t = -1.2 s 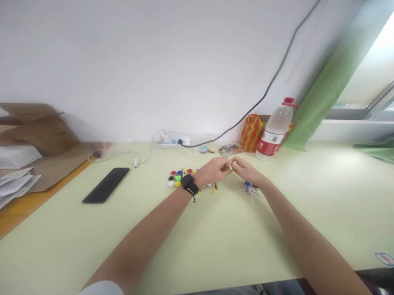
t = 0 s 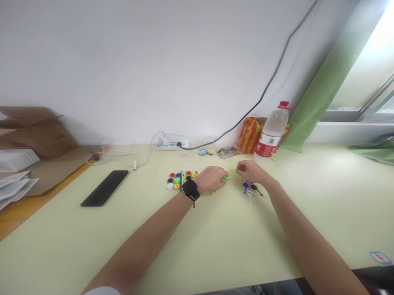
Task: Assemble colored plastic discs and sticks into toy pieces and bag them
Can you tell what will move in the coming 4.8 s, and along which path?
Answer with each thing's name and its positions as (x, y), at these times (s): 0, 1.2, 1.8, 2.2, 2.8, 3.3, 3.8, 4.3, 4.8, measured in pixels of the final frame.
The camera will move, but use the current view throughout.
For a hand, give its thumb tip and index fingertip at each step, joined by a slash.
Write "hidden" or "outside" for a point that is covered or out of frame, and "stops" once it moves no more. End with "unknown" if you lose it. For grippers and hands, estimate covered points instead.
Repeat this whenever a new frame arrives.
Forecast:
white plastic disc: (250, 191) (250, 191) (250, 191) (250, 191) (248, 192) (241, 171) (234, 164) (228, 159) (228, 162)
white plastic stick: (250, 199) (250, 199) (250, 199) (250, 199) (245, 194) (240, 171) (229, 164) (227, 153) (229, 155)
blue plastic disc: (246, 185) (234, 167) (227, 170) (227, 182) hidden hidden (220, 179) hidden hidden
blue plastic stick: (244, 190) (234, 168) (229, 174) (234, 171) (237, 177) stops
left hand: (225, 182)/(228, 179) (227, 176)/(229, 165) (228, 174)/(227, 172) (227, 186)/(228, 184) (222, 184)/(224, 178) (227, 183)/(231, 180) (223, 183)/(225, 175) (229, 161)/(229, 156) (232, 165)/(232, 159)
right hand: (239, 172)/(239, 174) (234, 168)/(234, 166) (230, 173)/(228, 171) (233, 174)/(230, 171) (253, 194)/(251, 192) (241, 169)/(244, 171) (232, 161)/(237, 166) (227, 158)/(228, 159) (229, 164)/(230, 162)

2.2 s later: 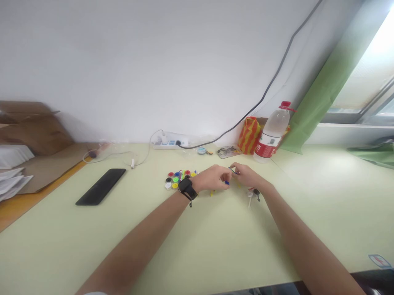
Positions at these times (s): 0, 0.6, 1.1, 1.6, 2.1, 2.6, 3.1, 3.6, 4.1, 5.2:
red plastic disc: (260, 186) (260, 186) (260, 186) (260, 186) (260, 186) (260, 186) (260, 186) (260, 186) (263, 183) (229, 166)
red plastic stick: (255, 188) (255, 188) (255, 188) (255, 188) (255, 188) (255, 188) (255, 188) (255, 188) (257, 182) (232, 162)
white plastic disc: (250, 193) (248, 193) (241, 172) (234, 164) (228, 159) (228, 162) (227, 173) (228, 180) stops
white plastic stick: (250, 201) (245, 195) (240, 171) (229, 164) (227, 153) (230, 155) (236, 162) hidden hidden hidden
blue plastic disc: (227, 183) hidden hidden (220, 179) hidden hidden hidden (220, 180) stops
left hand: (227, 187)/(228, 185) (222, 184)/(224, 179) (226, 183)/(231, 181) (223, 183)/(225, 176) (230, 161)/(230, 156) (232, 165)/(233, 159) (231, 176)/(229, 175) (229, 183)/(230, 182) (222, 183)/(224, 176) (230, 169)/(231, 168)
right hand: (233, 174)/(230, 172) (253, 195)/(251, 193) (241, 169)/(244, 171) (233, 161)/(237, 166) (228, 158)/(228, 159) (230, 164)/(230, 162) (235, 168)/(231, 167) (253, 178)/(249, 178) (266, 188)/(264, 186) (228, 168)/(227, 164)

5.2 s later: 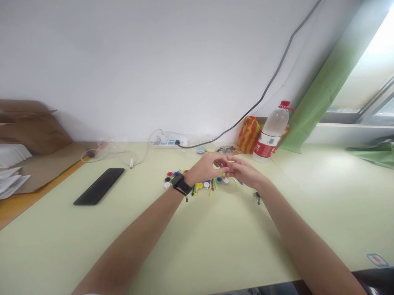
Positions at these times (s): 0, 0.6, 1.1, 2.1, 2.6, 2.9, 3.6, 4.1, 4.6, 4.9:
black plastic disc: (258, 195) (258, 195) (258, 195) (255, 192) (255, 189) (241, 172) (229, 180) (228, 182) (227, 184) (226, 185)
black plastic stick: (259, 200) (259, 200) (259, 200) (257, 191) (253, 189) (240, 170) (232, 165) (233, 174) (232, 180) (231, 184)
red plastic disc: (228, 166) (227, 184) (224, 187) (223, 189) (220, 185) stops
red plastic stick: (230, 161) (234, 166) (233, 176) stops
blue plastic stick: (236, 177) (236, 177) (236, 177) (236, 177) (236, 177) (236, 177) (236, 177) (239, 182) (241, 186) (234, 189)
left hand: (229, 168)/(230, 168) (229, 191)/(229, 190) (224, 189)/(222, 184) (225, 190)/(225, 173) (223, 190)/(224, 177) (230, 180)/(230, 168) (233, 185)/(232, 184) (231, 191)/(233, 183) (230, 185)/(231, 183) (228, 181)/(229, 178)
right hand: (227, 168)/(225, 164) (232, 169)/(230, 166) (234, 171)/(233, 172) (263, 196)/(259, 191) (256, 195)/(255, 191) (241, 175)/(245, 176) (233, 170)/(229, 169) (232, 174)/(229, 170) (237, 181)/(234, 181) (233, 182)/(229, 180)

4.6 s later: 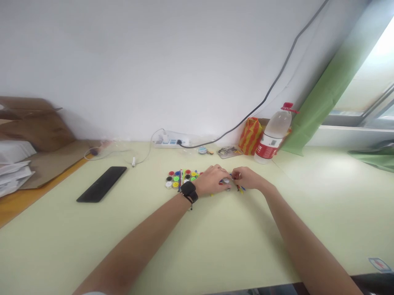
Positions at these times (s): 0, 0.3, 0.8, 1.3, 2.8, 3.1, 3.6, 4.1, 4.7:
blue plastic stick: (242, 188) (235, 190) stops
left hand: (231, 186)/(232, 184) (229, 182)/(230, 179) (209, 156)/(211, 152) (170, 176)/(172, 164) (192, 194)/(196, 173) (192, 193)/(195, 173) (190, 192)/(193, 172) (179, 186)/(178, 167) (166, 173)/(169, 167)
right hand: (238, 182)/(235, 182) (234, 183)/(230, 181) (230, 173)/(230, 175) (220, 185)/(221, 172) (214, 192)/(207, 182) (214, 191)/(207, 183) (217, 187)/(213, 178) (222, 183)/(223, 171) (235, 174)/(234, 168)

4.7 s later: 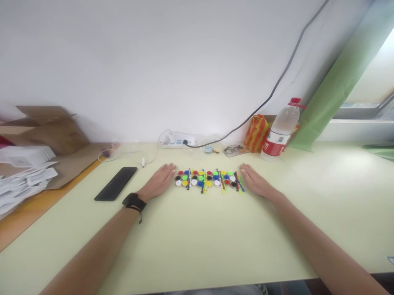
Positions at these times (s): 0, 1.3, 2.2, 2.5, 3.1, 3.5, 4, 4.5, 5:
left hand: (174, 172)/(177, 165) (175, 175)/(178, 167) (175, 175)/(178, 167) (175, 175)/(178, 167) (175, 175)/(177, 168) (170, 162)/(172, 160) (160, 157)/(171, 161) (180, 169)/(173, 179) (204, 202)/(192, 203)
right hand: (242, 171)/(240, 165) (242, 174)/(240, 166) (242, 174)/(240, 166) (242, 174)/(240, 167) (247, 168)/(243, 169) (248, 173)/(244, 175) (243, 168)/(243, 171) (239, 181)/(237, 182) (239, 180)/(239, 182)

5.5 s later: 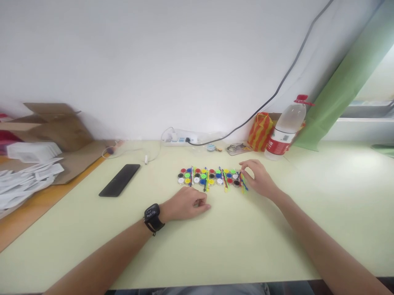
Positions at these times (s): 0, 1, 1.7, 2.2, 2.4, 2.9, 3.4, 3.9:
black plastic disc: (236, 183) (233, 183) (214, 193) (214, 193) (213, 193) (211, 200) (213, 192) (213, 191)
black plastic stick: (241, 179) (238, 180) (218, 186) (208, 196) (208, 196) (211, 202) (216, 197) (215, 196)
left hand: (209, 207)/(197, 209) (214, 201)/(212, 199) (218, 200)/(218, 192) (218, 199)/(219, 191) (215, 199)/(219, 193) (211, 204)/(214, 203) (212, 197)/(211, 191) (211, 193)/(212, 188)
right hand: (244, 172)/(243, 173) (232, 187)/(233, 183) (227, 189)/(224, 192) (223, 196)/(214, 192) (222, 199)/(215, 194) (220, 197)/(217, 195) (225, 190)/(219, 184) (225, 189)/(236, 201)

